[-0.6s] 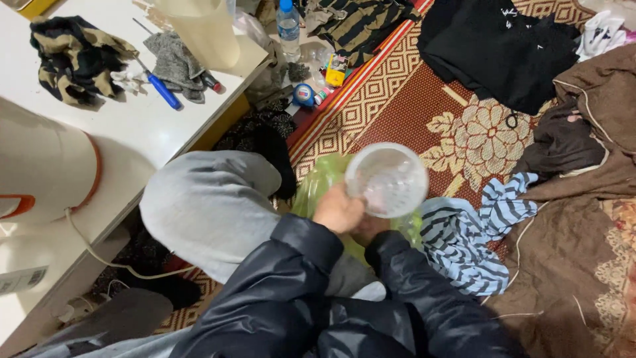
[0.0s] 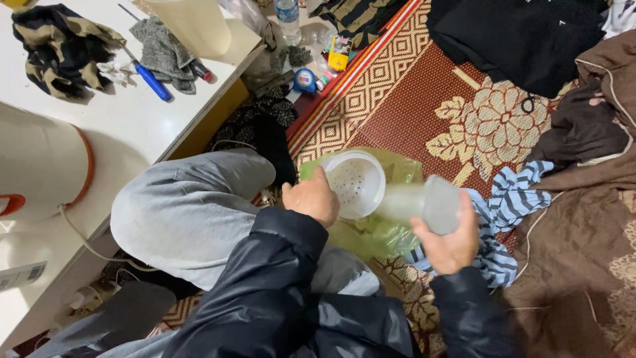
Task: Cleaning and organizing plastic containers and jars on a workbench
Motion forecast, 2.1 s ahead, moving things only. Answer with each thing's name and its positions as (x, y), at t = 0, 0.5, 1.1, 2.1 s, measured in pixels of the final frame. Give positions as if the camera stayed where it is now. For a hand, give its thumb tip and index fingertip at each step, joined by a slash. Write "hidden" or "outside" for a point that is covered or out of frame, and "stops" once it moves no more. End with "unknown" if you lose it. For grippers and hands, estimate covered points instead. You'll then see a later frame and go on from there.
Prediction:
white perforated plastic strainer cup: (353, 185) (353, 200) hidden hidden
tall translucent plastic container: (421, 204) (421, 216) (352, 216) (330, 209)
left hand: (331, 194)/(319, 177) (331, 199)/(330, 196) (318, 201)/(318, 164) (300, 213)/(300, 184)
right hand: (409, 221)/(459, 189) (430, 251)/(479, 196) (338, 241)/(363, 199) (361, 197)/(366, 197)

